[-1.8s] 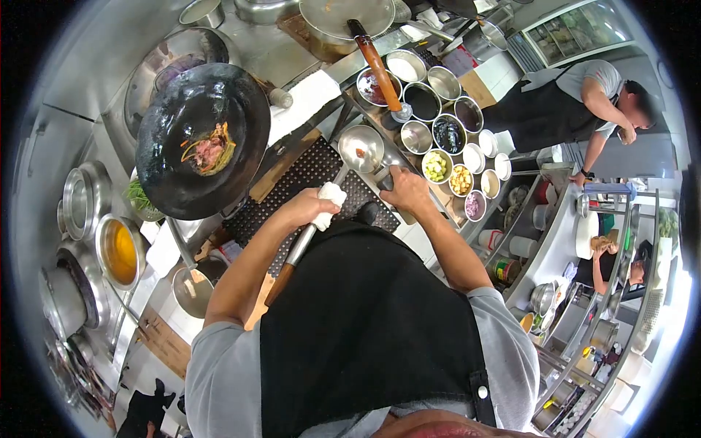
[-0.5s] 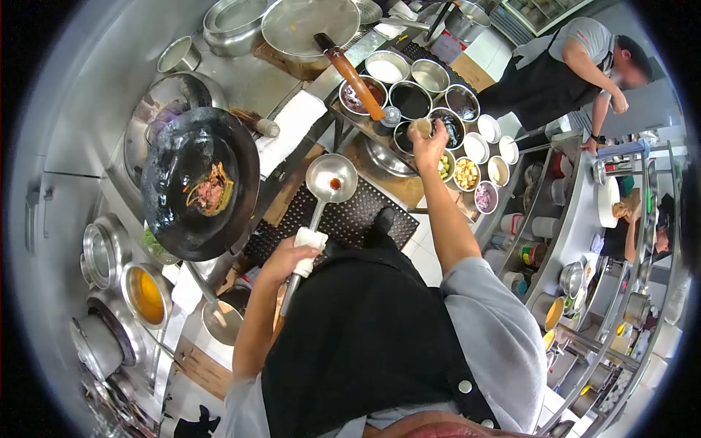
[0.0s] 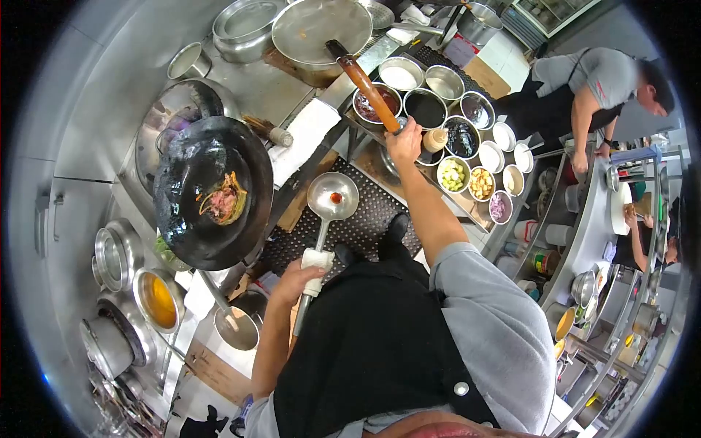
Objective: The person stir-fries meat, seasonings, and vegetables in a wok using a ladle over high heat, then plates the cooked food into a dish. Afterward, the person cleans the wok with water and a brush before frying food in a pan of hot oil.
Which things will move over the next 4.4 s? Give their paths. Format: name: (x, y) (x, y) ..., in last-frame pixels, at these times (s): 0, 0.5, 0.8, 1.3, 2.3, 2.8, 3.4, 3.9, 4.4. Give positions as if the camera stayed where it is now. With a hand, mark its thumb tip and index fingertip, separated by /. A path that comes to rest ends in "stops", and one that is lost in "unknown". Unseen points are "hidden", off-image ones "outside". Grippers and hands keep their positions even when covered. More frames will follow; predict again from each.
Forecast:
long steel ladle with wooden handle: (322, 235) (321, 225) (322, 228) (330, 236) (334, 234) (325, 229) (274, 193) (247, 195) (191, 151)
white hand cloth: (317, 265) (318, 252) (321, 251) (327, 258) (330, 258) (328, 253) (285, 205) (268, 278) (194, 231)
black wok: (214, 193) (214, 193) (214, 193) (214, 193) (214, 193) (214, 193) (214, 193) (214, 193) (180, 164)
dark sauce bottle with grey top: (400, 127) (403, 144) (381, 190) (371, 218) (383, 203) (406, 127) (402, 132) (402, 132) hidden
meat pieces with vegetable strips: (223, 201) (223, 201) (223, 201) (223, 201) (223, 201) (223, 201) (223, 201) (223, 201) (190, 179)
left hand: (322, 269)/(326, 260) (324, 256)/(328, 250) (329, 255)/(332, 249) (335, 262)/(338, 255) (338, 263)/(342, 254) (335, 255)/(337, 249) (276, 199)/(287, 193) (249, 281)/(263, 266) (190, 221)/(194, 222)
right hand: (390, 132)/(412, 117) (392, 150)/(414, 122) (369, 202)/(379, 171) (367, 232)/(370, 203) (379, 214)/(385, 185) (396, 129)/(418, 108) (318, 227)/(318, 224) (285, 214)/(271, 197) (224, 170)/(212, 153)

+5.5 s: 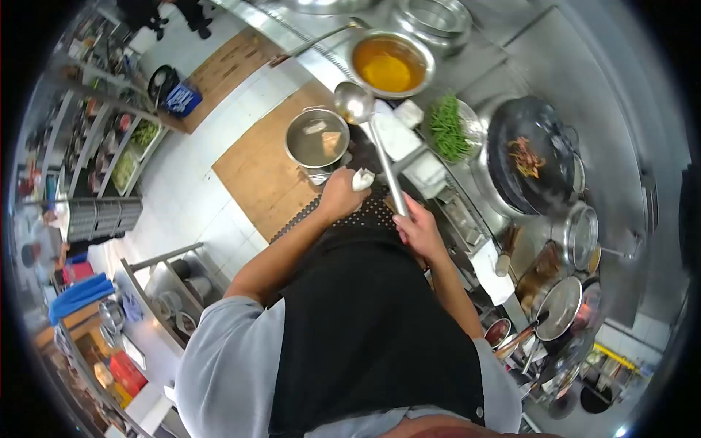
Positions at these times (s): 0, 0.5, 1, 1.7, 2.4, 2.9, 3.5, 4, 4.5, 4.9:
long steel ladle with wooden handle: (383, 162) (325, 165) (375, 163) (559, 215) (564, 241) (552, 202) (542, 185) (542, 200) (539, 189) (534, 203)
white hand cloth: (363, 180) (227, 282) (283, 217) (430, 195) (472, 159) (443, 156) (462, 158) (455, 158) (440, 163) (436, 156)
left hand: (365, 190)/(356, 175) (234, 286)/(223, 279) (288, 226)/(276, 211) (439, 206)/(432, 193) (474, 170)/(472, 157) (451, 166)/(444, 153) (465, 169)/(467, 155) (459, 172)/(460, 156) (442, 173)/(443, 160) (438, 167)/(441, 152)
right hand: (396, 215)/(399, 189) (326, 186)/(330, 173) (395, 201)/(386, 193) (546, 234)/(546, 228) (546, 260)/(551, 252) (535, 222)/(546, 216) (534, 211)/(543, 203) (531, 215)/(535, 205) (529, 213)/(535, 200) (524, 223)/(532, 212)

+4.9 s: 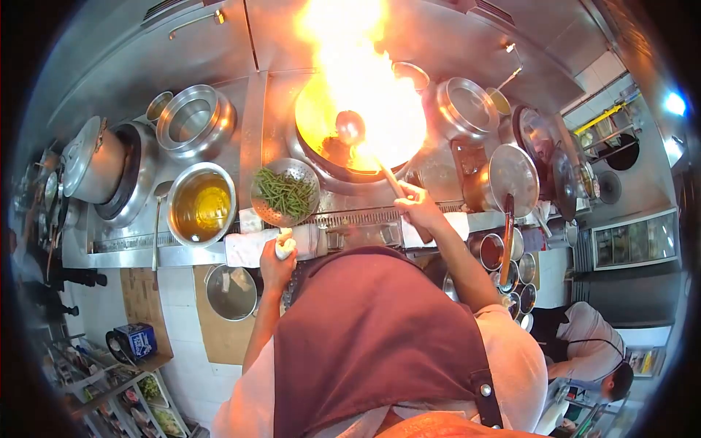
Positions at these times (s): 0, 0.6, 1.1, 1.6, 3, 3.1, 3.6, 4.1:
long steel ladle with wooden handle: (387, 173) (388, 167) (384, 175) (409, 226) (447, 245) (452, 237) (420, 267) (416, 231)
white hand cloth: (285, 245) (270, 246) (350, 180) (352, 217) (314, 371) (324, 361) (328, 360) (365, 283)
black wok: (359, 123) (359, 123) (360, 120) (363, 153) (393, 234) (393, 234) (393, 234) (379, 209)
meat pieces with vegetable strips: (356, 130) (356, 130) (356, 130) (356, 130) (356, 130) (356, 130) (354, 206) (363, 129)
left hand: (295, 249)/(285, 238) (282, 245)/(274, 238) (338, 158)/(361, 171) (357, 208)/(356, 206) (326, 370)/(319, 368) (332, 358)/(327, 355) (338, 357)/(332, 350) (362, 269)/(368, 272)
right hand: (396, 200)/(394, 179) (400, 196)/(396, 178) (400, 210)/(399, 186) (432, 271)/(431, 242) (463, 281)/(464, 258) (464, 276)/(459, 255) (446, 297)/(437, 275) (433, 269)/(430, 243)

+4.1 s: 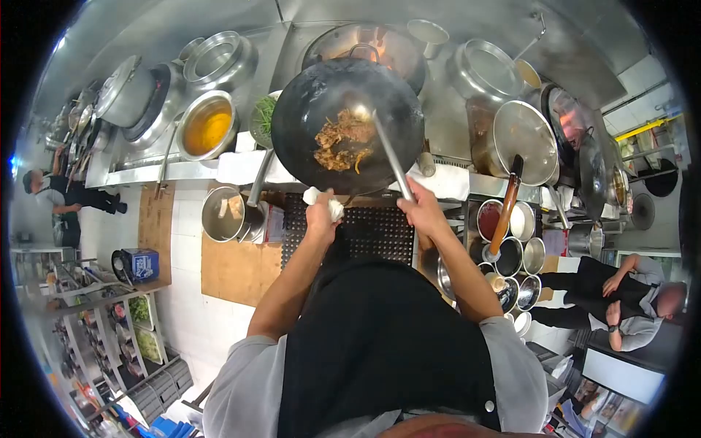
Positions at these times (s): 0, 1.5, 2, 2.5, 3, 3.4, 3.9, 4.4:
long steel ladle with wooden handle: (392, 161) (364, 66) (377, 93) (414, 81) (385, 62) (384, 69) (378, 78) (400, 102)
white hand cloth: (325, 204) (298, 52) (252, 183) (241, 156) (307, 91) (272, 104) (264, 160) (332, 98)
black wok: (347, 126) (363, 61) stops
perforated steel strainer: (264, 120) (264, 120) (264, 120) (252, 90) (326, 38) (271, 35) (276, 113) (281, 111)
pile of green beans: (266, 114) (266, 114) (266, 114) (254, 88) (363, 62) (363, 62) (374, 59) (359, 61)
meat pieces with vegetable strips: (344, 141) (344, 141) (344, 141) (344, 141) (344, 141) (344, 141) (353, 61) hidden
left hand: (323, 187)/(331, 193) (306, 48)/(310, 49) (256, 160)/(268, 171) (246, 153)/(251, 150) (315, 99)/(304, 89) (280, 109)/(269, 103) (274, 167)/(267, 160) (334, 81)/(339, 92)
right hand: (400, 203)/(405, 176) (281, 95)/(276, 68) (399, 138)/(402, 119) (416, 130)/(424, 112) (379, 97)/(387, 81) (377, 115)/(390, 92) (375, 115)/(388, 98) (407, 158)/(419, 131)

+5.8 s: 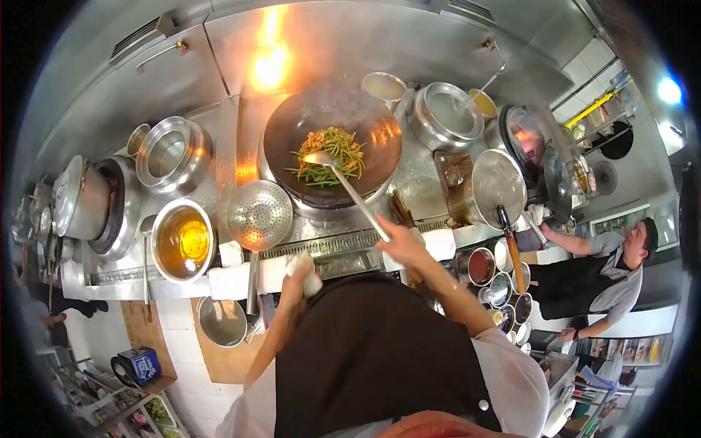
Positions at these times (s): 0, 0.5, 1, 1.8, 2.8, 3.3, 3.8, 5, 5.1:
long steel ladle with wooden handle: (361, 205) (357, 194) (395, 229) (369, 189) (356, 171) (368, 168) (396, 191) (384, 151) (373, 158)
white hand cloth: (305, 273) (291, 255) (317, 209) (312, 218) (310, 202) (289, 293) (307, 210) (306, 210) (308, 201)
pile of green beans: (329, 157) (339, 146) (334, 147) (332, 151) (328, 155) (326, 156) (328, 154) (344, 125) (341, 142)
left hand: (308, 260)/(309, 258) (296, 246)/(298, 242) (320, 198)/(323, 200) (318, 209)/(320, 210) (312, 187)/(317, 195) (296, 290)/(297, 284) (303, 194)/(316, 201) (310, 201)/(312, 203) (313, 192)/(315, 195)
right hand: (381, 236)/(381, 208) (370, 224)/(372, 197) (416, 267)/(415, 237) (392, 224)/(391, 197) (365, 205)/(375, 182) (373, 198)/(383, 176) (400, 230)/(410, 207) (401, 209)/(409, 177) (388, 205)/(396, 177)

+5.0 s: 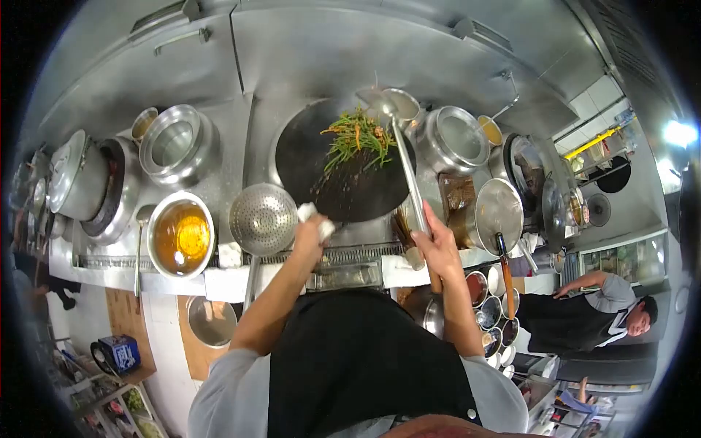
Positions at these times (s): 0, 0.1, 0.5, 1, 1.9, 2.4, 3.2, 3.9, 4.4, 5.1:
long steel ladle with wooden handle: (409, 175) (394, 179) (370, 199) (370, 199) (370, 260) (374, 250) (393, 182) (387, 169) (394, 177) (375, 198)
white hand cloth: (317, 221) (318, 212) (292, 274) (286, 279) (319, 216) (310, 228) (307, 245) (288, 272) (299, 241) (307, 230)
black wok: (345, 160) (344, 156) (349, 140) (349, 140) (340, 165) (338, 166) (342, 171) (348, 151) (348, 151) (341, 167)
pile of green beans: (358, 139) (352, 155) (346, 163) (346, 163) (346, 163) (341, 171) (354, 124) (342, 155) (342, 155) (349, 150)
left hand: (321, 213)/(322, 215) (324, 203)/(325, 207) (299, 270)/(298, 264) (293, 276)/(292, 270) (325, 211)/(327, 213) (317, 220)/(318, 221) (315, 235)/(316, 233) (296, 272)/(296, 265) (299, 225)/(309, 230) (314, 222)/(316, 222)
right hand: (414, 231)/(424, 201) (399, 225)/(409, 198) (394, 188)/(384, 175) (404, 141)/(387, 134) (384, 289)/(386, 258) (396, 291)/(392, 265) (402, 224)/(409, 197) (388, 199)/(393, 179) (396, 216)/(401, 195) (383, 225)/(392, 200)

